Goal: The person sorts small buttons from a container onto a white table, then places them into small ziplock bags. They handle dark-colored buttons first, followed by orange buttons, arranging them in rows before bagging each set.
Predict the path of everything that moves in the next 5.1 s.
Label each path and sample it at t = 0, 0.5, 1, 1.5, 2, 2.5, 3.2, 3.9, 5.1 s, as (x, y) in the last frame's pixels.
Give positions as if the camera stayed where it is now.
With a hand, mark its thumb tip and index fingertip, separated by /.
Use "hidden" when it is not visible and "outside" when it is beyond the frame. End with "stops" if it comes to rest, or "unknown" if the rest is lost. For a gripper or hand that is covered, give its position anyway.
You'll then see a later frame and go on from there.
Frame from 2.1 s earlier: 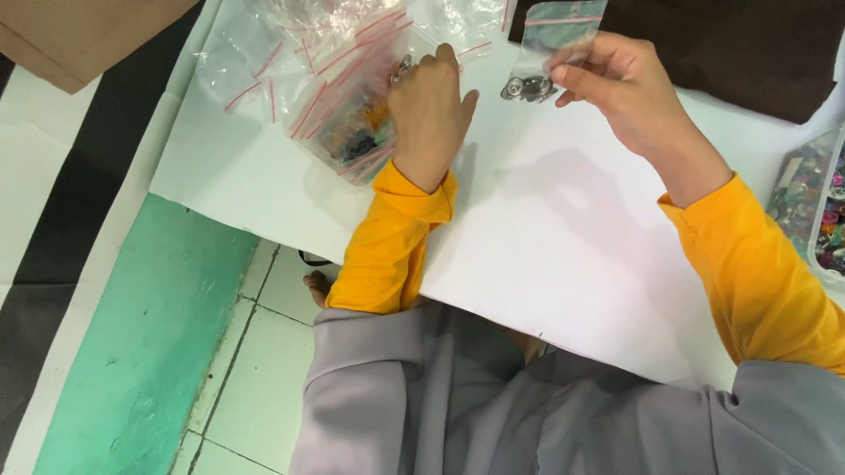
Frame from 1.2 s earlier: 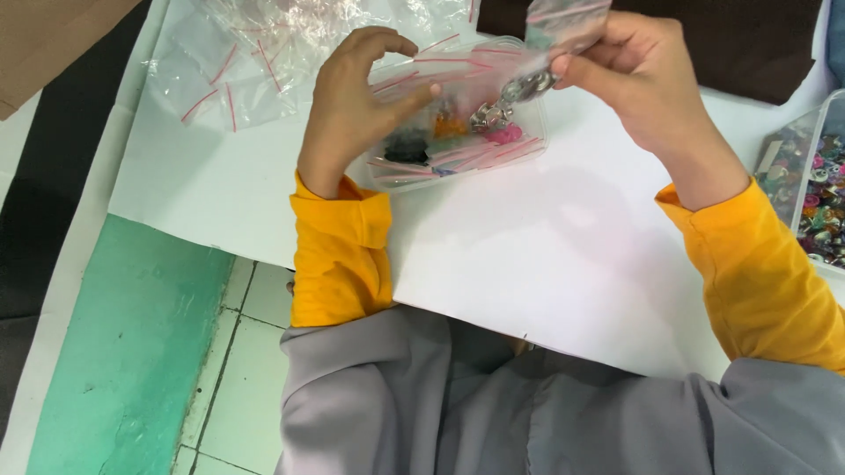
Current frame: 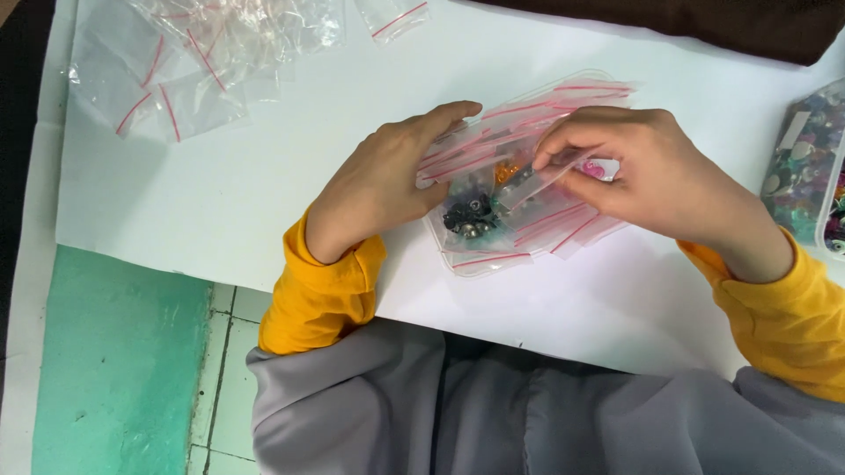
clear plastic tub of filled ziplock bags: (526, 178) (528, 172) (528, 172) (528, 172) (528, 172) (528, 172) (528, 172) (528, 172) (363, 117)
small ziplock bag of silver buttons: (539, 181) (530, 181) (549, 182) (524, 202) (524, 197) (514, 198) (516, 158) (520, 159) hidden
left hand: (442, 185)/(478, 111) (465, 186)/(472, 109) (450, 161)/(455, 151) (435, 161)/(448, 158) (424, 160)/(432, 165) (430, 158)/(437, 160) (431, 153)/(439, 138) (467, 157)/(449, 107) (374, 224)/(275, 153)
right hand: (553, 174)/(541, 169) (546, 178)/(538, 174) (581, 164)/(553, 168) (537, 178)/(527, 190) (552, 176)/(526, 185) (541, 180)/(524, 190) (542, 135)/(551, 141) (568, 149)/(586, 98) (477, 83)/(447, 52)

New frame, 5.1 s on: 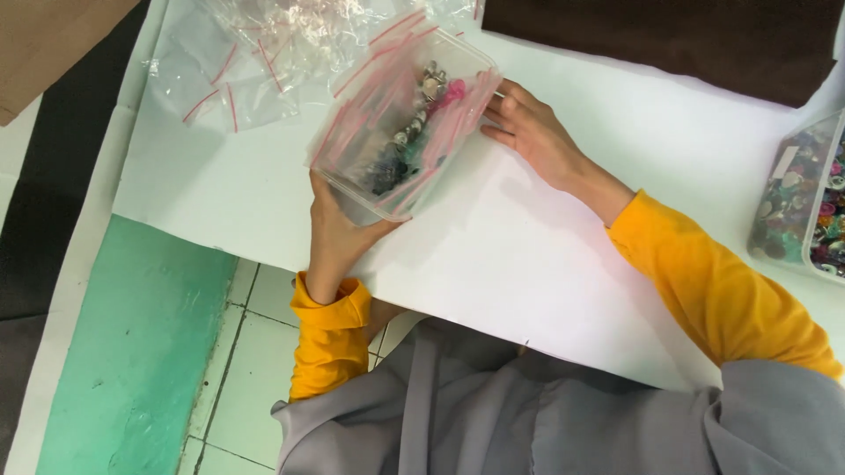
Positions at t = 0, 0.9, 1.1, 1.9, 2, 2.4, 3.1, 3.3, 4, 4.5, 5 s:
clear plastic tub of filled ziplock bags: (404, 125) (365, 106) stops
left hand: (406, 215)/(327, 148) (482, 256)/(427, 206) (535, 254)/(499, 194) (786, 225)/outside (775, 230)/(833, 157) (770, 204)/(822, 165) outside outside outside outside outside
right hand: (507, 100)/(481, 77) (490, 201)/(478, 155) (539, 203)/(529, 154) outside (820, 257)/outside (809, 238)/outside outside outside outside outside outside

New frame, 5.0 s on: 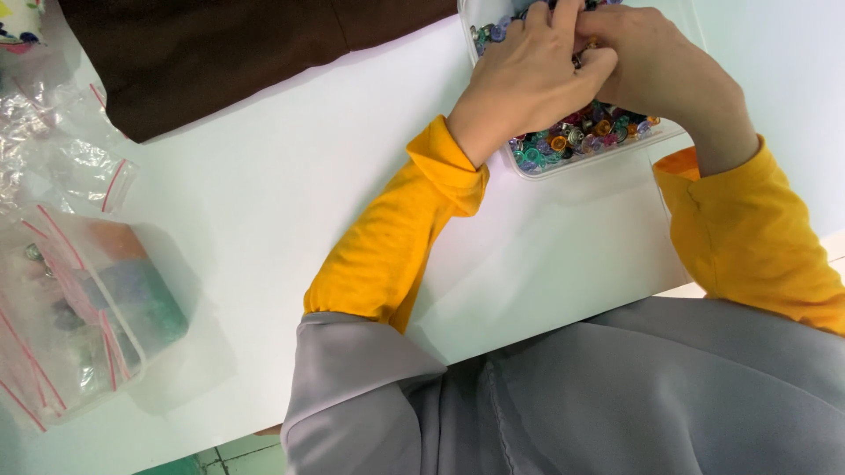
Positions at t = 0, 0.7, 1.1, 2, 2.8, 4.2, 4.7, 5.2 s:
orange button: hidden hidden hidden (382, 75) (358, 124) (377, 127) (343, 127) (343, 127)
left hand: (590, 57)/(576, 23) (527, 69)/(538, 82) outside/(527, 22) (371, 83)/(376, 79) (338, 140)/(342, 136) (350, 146)/(348, 125) (509, 57)/(527, 40) (501, 45)/(513, 64)
right hand: (589, 72)/(589, 67) (580, 56)/(571, 43) (547, 71)/(538, 62) outside/(549, 12) (366, 129)/(363, 124) (358, 199)/(349, 173) (547, 52)/(544, 23) (545, 65)/(561, 65)

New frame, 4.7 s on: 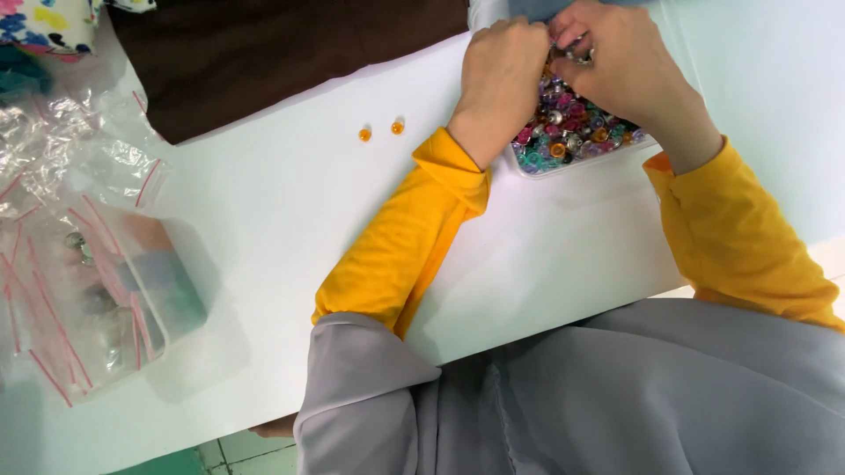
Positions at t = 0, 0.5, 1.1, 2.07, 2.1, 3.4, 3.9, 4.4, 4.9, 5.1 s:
orange button: hidden hidden outside (329, 152) (330, 151) (338, 144) stops
left hand: (520, 68)/(537, 52) (513, 57)/(524, 75) (548, 41)/(526, 56) (298, 161)/(300, 154) (300, 162)/(302, 153) (502, 95)/(505, 66) (516, 97)/(530, 95) (535, 62)/(553, 40) (523, 80)/(556, 36) (530, 72)/(542, 66)
right hand: (556, 63)/(553, 37) (554, 75)/(569, 75) (569, 5)/(575, 7) (327, 153)/(322, 146) (329, 152)/(324, 146) (555, 89)/(546, 53) (579, 126)/(571, 97) (604, 58)/(577, 55) (598, 53)/(573, 43) (588, 56)/(582, 36)

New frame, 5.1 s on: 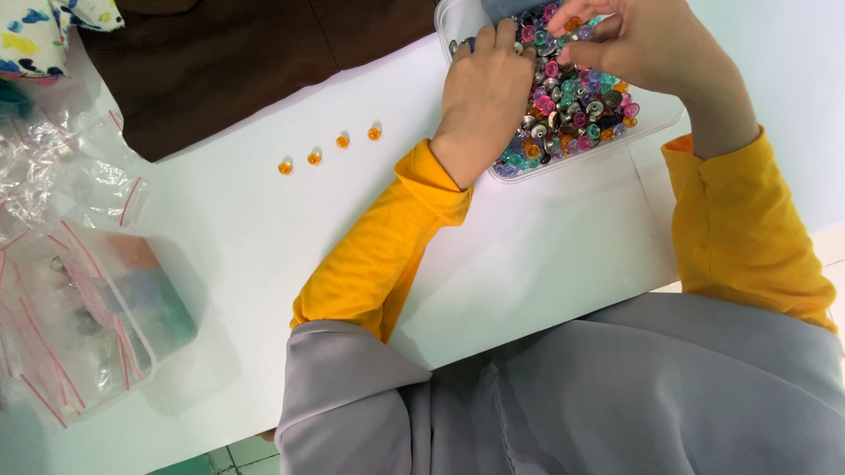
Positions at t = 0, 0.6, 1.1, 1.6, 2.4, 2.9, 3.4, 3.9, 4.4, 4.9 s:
orange button: (343, 141) (343, 141) (343, 141) (343, 141) (343, 141) (343, 141) (358, 143) stops
orange button: hidden hidden hidden (461, 59) (349, 152) (349, 151) (357, 148) stops
left hand: (507, 73)/(520, 67) (492, 81)/(515, 60) (508, 69)/(528, 64) (463, 67)/(474, 52) (361, 152)/(330, 142) (357, 150)/(337, 137) (353, 144)/(340, 151) (359, 147)/(334, 132) (491, 101)/(498, 109) (490, 83)/(505, 98)
right hand: (562, 56)/(555, 36) (568, 56)/(555, 22) (557, 23)/(553, 14) (482, 12)/(495, 43) (392, 141)/(379, 121) (383, 144)/(370, 131) (387, 135)/(377, 128) (377, 156)/(366, 128) (550, 69)/(538, 78) (548, 79)/(541, 80)

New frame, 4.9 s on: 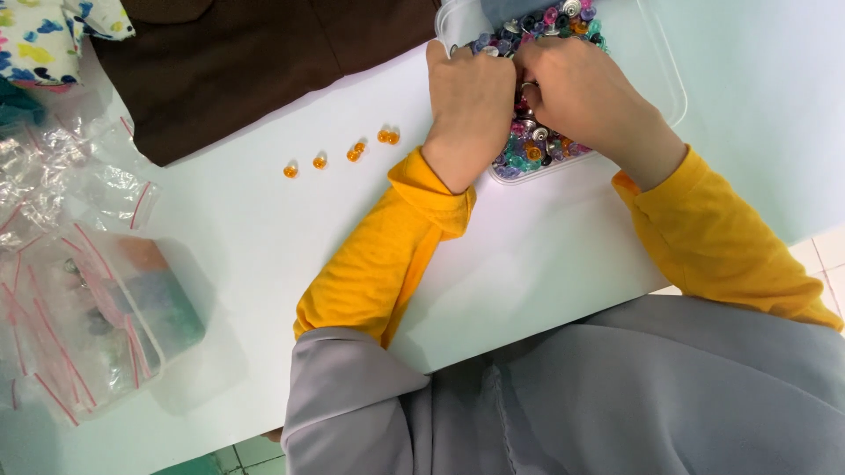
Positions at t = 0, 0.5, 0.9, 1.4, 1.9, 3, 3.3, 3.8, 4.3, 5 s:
orange button: hidden (524, 45) (519, 40) hidden hidden (319, 175) (319, 175) (319, 172) stops
orange button: hidden hidden hidden hidden hidden hidden (217, 178) (275, 188) (282, 189) (283, 190)
left hand: (484, 90)/(498, 105) (488, 50)/(506, 14) (453, 37)/(482, 24) (473, 91)/(491, 105) (483, 80)/(486, 89) (265, 194)/(235, 160) (224, 186)/(204, 167) (278, 192)/(272, 189) (295, 193)/(281, 171) (295, 191)/(283, 178)
right hand: (539, 87)/(533, 87) (539, 46)/(528, 43) (530, 56)/(501, 29) (542, 28)/(526, 26) (531, 42)/(524, 35) (324, 170)/(307, 156) (322, 175)/(311, 158) (317, 172)/(313, 159) (315, 166)/(310, 161) (311, 167)/(310, 151)

